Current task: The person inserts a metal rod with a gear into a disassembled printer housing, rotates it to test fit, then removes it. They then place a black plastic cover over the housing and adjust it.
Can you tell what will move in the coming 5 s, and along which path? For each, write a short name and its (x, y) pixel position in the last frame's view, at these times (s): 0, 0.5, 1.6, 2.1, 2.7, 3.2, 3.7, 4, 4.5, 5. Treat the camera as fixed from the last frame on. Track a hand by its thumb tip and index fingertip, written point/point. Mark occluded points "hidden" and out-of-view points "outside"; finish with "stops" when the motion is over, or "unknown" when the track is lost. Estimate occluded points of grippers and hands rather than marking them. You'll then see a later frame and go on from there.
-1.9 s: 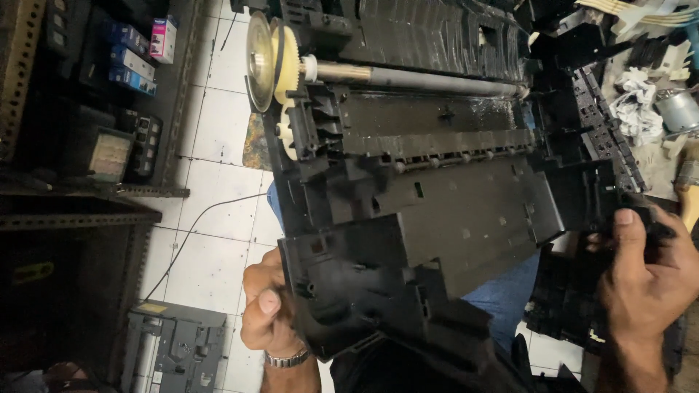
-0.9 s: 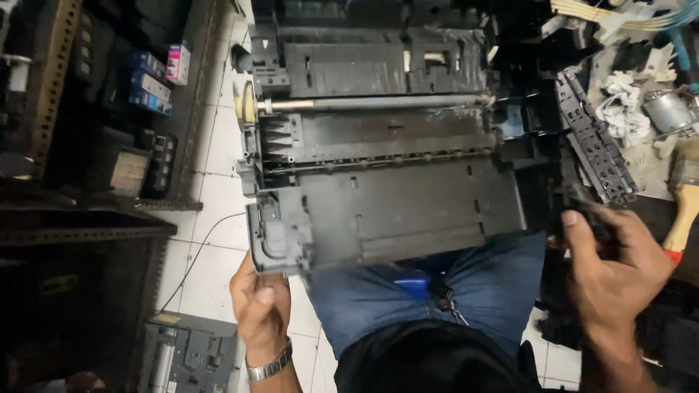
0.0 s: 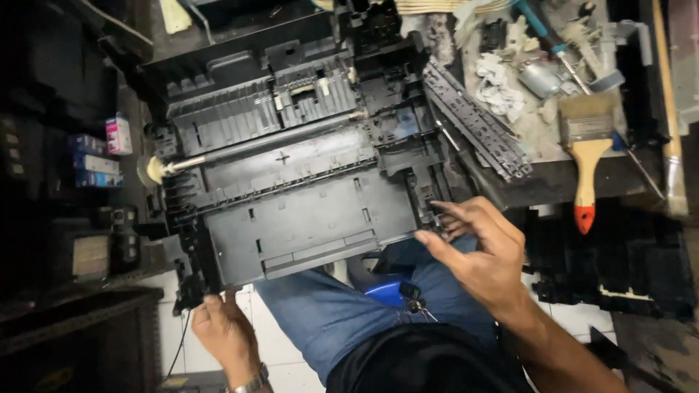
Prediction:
long perforated black plastic cover: (476, 120) (476, 120) (476, 120) (479, 116) (478, 121) (494, 89) (428, 148) (367, 154) (275, 161) (270, 165)
left hand: (204, 297)/(219, 320) (261, 316)/(266, 315) unknown
right hand: (418, 236)/(438, 205) (542, 194)/(544, 219) (506, 190)/(537, 158) (511, 182)/(545, 157) (508, 182)/(543, 162) (536, 185)/(576, 166) (522, 211)/(543, 174) (474, 174)/(462, 167) (367, 147)/(363, 103) (372, 155)/(366, 113)

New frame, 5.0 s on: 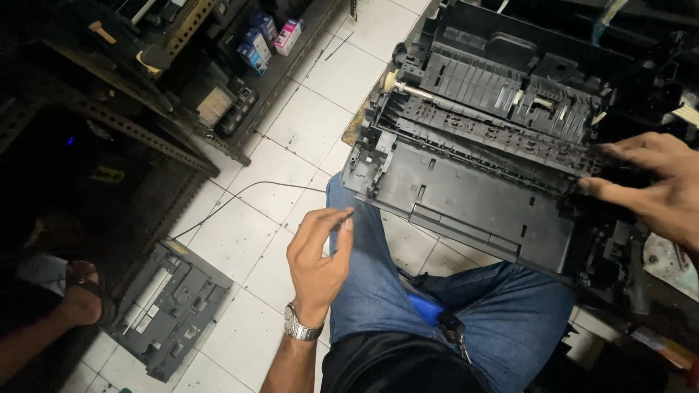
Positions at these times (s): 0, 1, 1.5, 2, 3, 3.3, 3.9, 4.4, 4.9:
long perforated black plastic cover: (499, 135) (509, 136) (523, 135) (520, 141) (516, 139) (509, 142) (497, 142) stops
left hand: (347, 221)/(351, 213) (358, 220)/(359, 211) (467, 253)/(477, 232) (524, 191)/(520, 155) (546, 203)/(563, 155) (548, 203)/(549, 169) (540, 225)/(516, 232) (473, 237)/(469, 247) (471, 272)/(467, 267)
right hand: (584, 186)/(603, 152) (598, 181)/(607, 157) outside (494, 317)/(495, 332) (436, 262)/(436, 255) (427, 266)/(431, 253) (452, 268)/(445, 277) (693, 358)/(686, 342) outside

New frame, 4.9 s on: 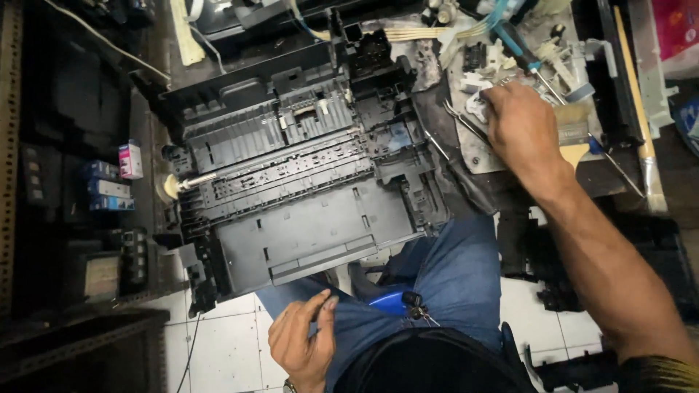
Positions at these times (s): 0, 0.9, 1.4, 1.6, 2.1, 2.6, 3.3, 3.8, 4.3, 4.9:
crumpled white tissue: (477, 96) (437, 214) (445, 110) stops
left hand: (332, 297)/(325, 296) (434, 221)/(446, 193) (362, 240)/(351, 217) (334, 252)/(325, 232) (321, 251)/(313, 233) (324, 250)/(319, 233) (331, 247)/(327, 231) stops
right hand: (489, 105)/(486, 95) (449, 227)/(458, 199) (487, 141)/(489, 121) (513, 91)/(527, 83) (492, 88)/(507, 74) (494, 73)/(515, 58) (533, 129)/(538, 126) (507, 146)/(522, 147) (505, 146)/(518, 145) (490, 164)/(520, 158)

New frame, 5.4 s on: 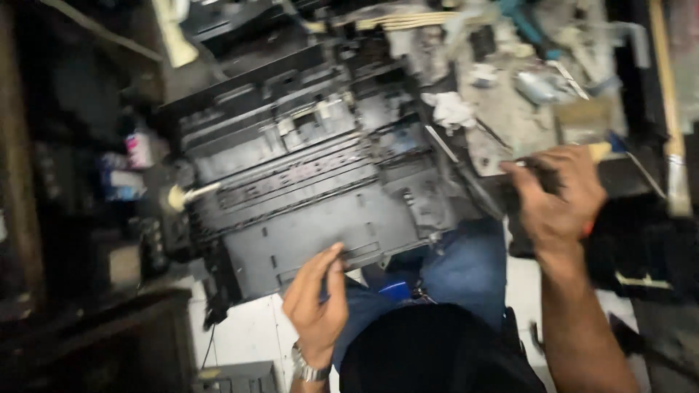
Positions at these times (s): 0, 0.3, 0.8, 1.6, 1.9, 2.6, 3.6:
left hand: (333, 263)/(337, 249) (335, 263)/(338, 254) (330, 265)/(334, 253) (334, 260)/(337, 249) (332, 264)/(337, 249) (324, 282)/(316, 274) (303, 303)/(301, 301)
right hand: (501, 157)/(526, 165) (533, 146)/(525, 149) (507, 147)/(518, 147) (502, 131)/(513, 121) (505, 124)/(520, 125) (431, 263)/(442, 223) (432, 247)/(449, 220)

